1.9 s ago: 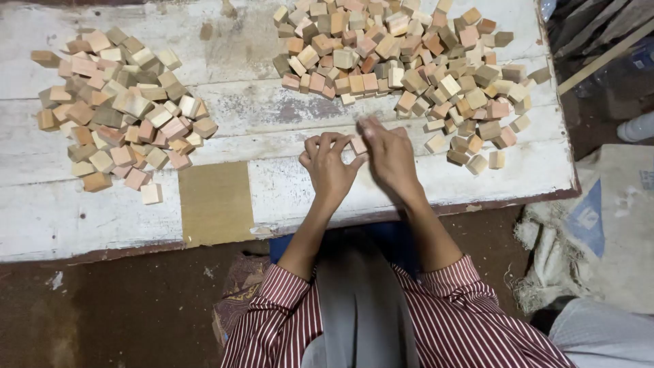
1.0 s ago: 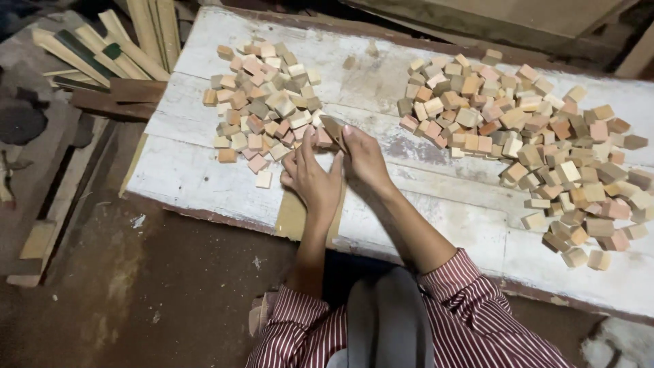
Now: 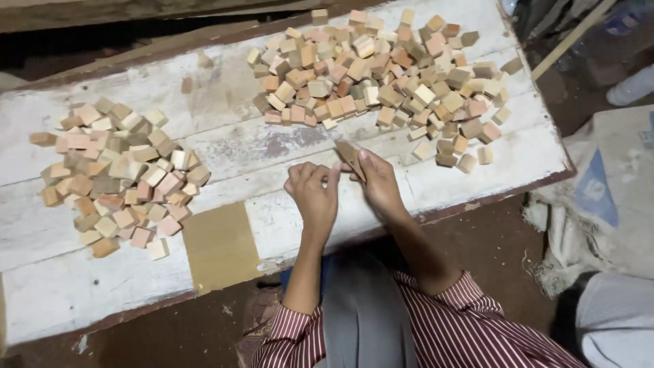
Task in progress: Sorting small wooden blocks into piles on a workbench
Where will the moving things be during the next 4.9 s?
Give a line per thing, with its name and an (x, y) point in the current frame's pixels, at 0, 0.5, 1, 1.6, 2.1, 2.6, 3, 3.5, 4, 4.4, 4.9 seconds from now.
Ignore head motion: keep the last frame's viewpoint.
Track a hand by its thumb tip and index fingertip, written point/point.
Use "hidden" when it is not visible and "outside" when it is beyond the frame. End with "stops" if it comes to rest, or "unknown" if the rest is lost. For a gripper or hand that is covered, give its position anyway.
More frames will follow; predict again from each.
light tan wooden block: (386, 117) (389, 126) (354, 167) stops
folded brown sandpaper: (350, 158) (408, 141) (373, 167) (361, 175) (362, 172) (361, 162) (363, 162) (362, 161) (366, 173) stops
left hand: (340, 166)/(335, 179) (390, 149)/(379, 118) (362, 182)/(351, 161) (355, 177)/(346, 166) stops
right hand: (361, 151)/(345, 148) (414, 130)/(402, 136) (374, 161)/(369, 163) (356, 184)/(353, 169) (354, 182)/(352, 168) (348, 169)/(347, 156) (349, 171)/(347, 158) (348, 171)/(348, 157) (355, 187)/(355, 171) stops

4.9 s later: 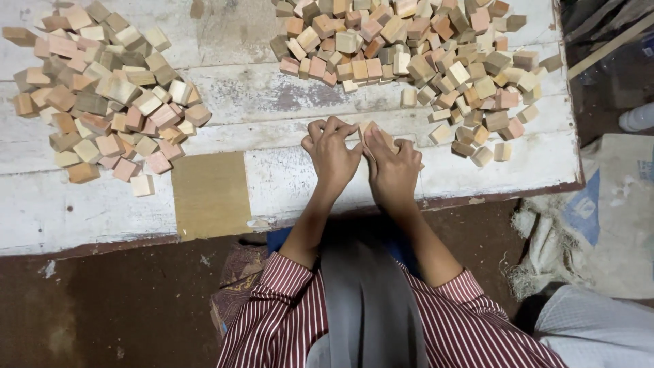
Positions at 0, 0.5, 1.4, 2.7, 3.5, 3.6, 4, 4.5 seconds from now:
folded brown sandpaper: (378, 139) (375, 131) (377, 123) (379, 127) (379, 128) (376, 139) (375, 142) (378, 131)
right hand: (364, 150)/(366, 134) (360, 139)/(363, 125) (357, 129)/(359, 118) (360, 135)/(362, 121) (360, 138)/(362, 126) (362, 150)/(365, 136) (363, 153)/(367, 140) (359, 138)/(363, 125)

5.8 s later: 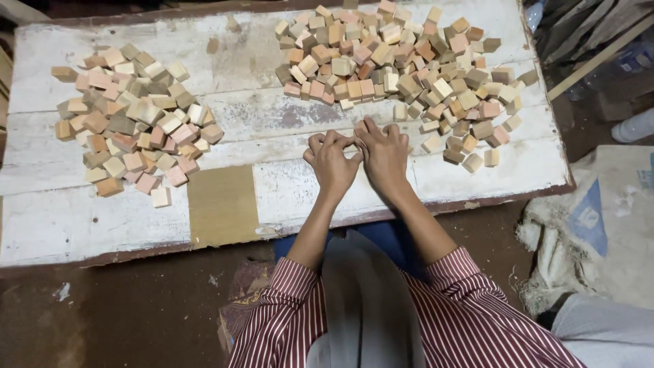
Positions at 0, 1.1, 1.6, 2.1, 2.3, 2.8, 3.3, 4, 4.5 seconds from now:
folded brown sandpaper: (364, 136) (382, 119) (371, 113) (380, 139) (364, 148) (369, 139) (368, 139) (365, 132) (366, 139)
left hand: (359, 156)/(353, 145) (363, 156)/(347, 135) (354, 143)/(346, 117) (358, 162)/(342, 136) (355, 153)/(348, 143) stops
right hand: (356, 141)/(357, 133) (395, 112)/(383, 115) (374, 107)/(361, 104) (382, 139)/(374, 125) (359, 155)/(355, 146) (353, 147)/(354, 136) (353, 148)/(351, 137) (351, 139)/(351, 129) (354, 152)/(354, 140)

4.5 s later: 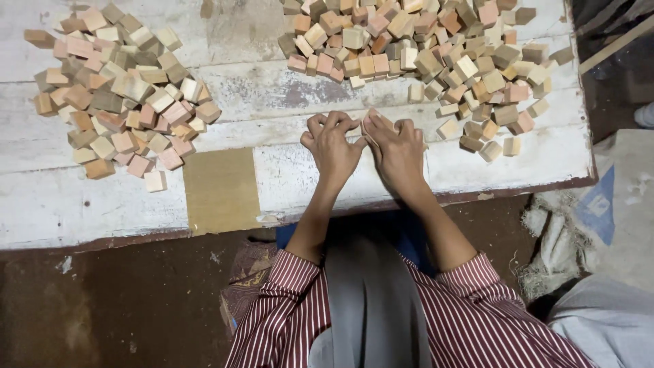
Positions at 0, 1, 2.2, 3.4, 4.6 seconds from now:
folded brown sandpaper: (378, 125) (378, 123) (395, 129) (376, 143) (374, 140)
right hand: (364, 138)/(364, 125) (364, 132)/(364, 119) (395, 115)/(392, 111) (369, 150)/(367, 137) (369, 141)/(365, 128)

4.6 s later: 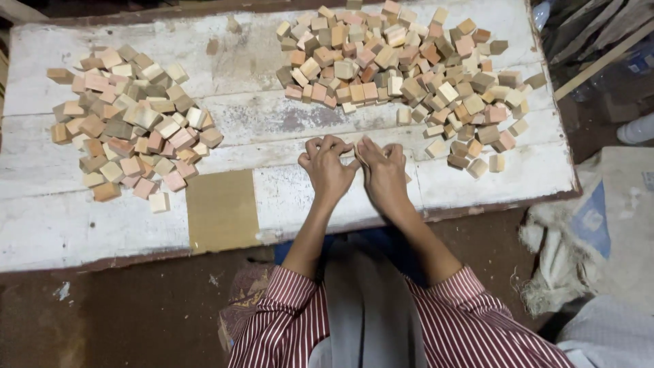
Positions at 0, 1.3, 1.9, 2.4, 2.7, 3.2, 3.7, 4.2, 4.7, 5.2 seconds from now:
right hand: (361, 158)/(357, 147) (363, 165)/(360, 150) (359, 152)/(356, 140) (363, 165)/(360, 151) (361, 156)/(357, 141) (365, 171)/(361, 156) (361, 158)/(359, 146) (359, 149)/(356, 136) (361, 160)/(359, 146) (360, 165)/(359, 153)

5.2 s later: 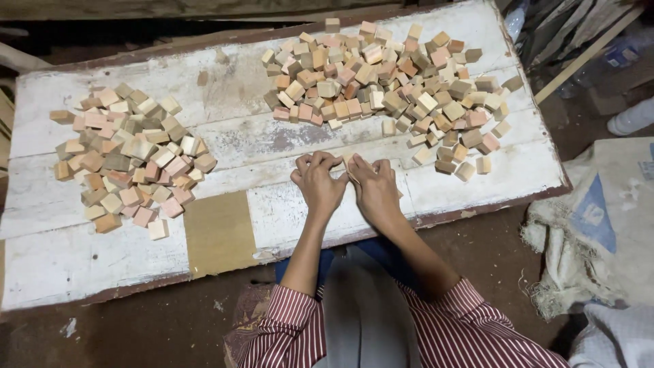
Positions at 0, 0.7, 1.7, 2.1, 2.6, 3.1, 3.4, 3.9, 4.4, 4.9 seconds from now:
folded brown sandpaper: (359, 170) (361, 173) (358, 158) (356, 159) (355, 156) (358, 168) (353, 157) (358, 167) (364, 181) (369, 157)
left hand: (346, 174)/(343, 163) (347, 173)/(343, 162) (347, 173)/(342, 162) (346, 173)/(342, 163) (346, 173)/(341, 162) (345, 173)/(342, 162) (344, 171)/(341, 161) (346, 173)/(342, 161) (347, 175)/(342, 163) (352, 180)/(331, 156)
right hand: (350, 178)/(349, 166) (354, 183)/(351, 171) (346, 165)/(345, 156) (347, 167)/(346, 154) (343, 163)/(343, 150) (349, 177)/(350, 163) (342, 161)/(344, 150) (348, 175)/(349, 160) (354, 188)/(354, 175) (379, 148)/(369, 144)

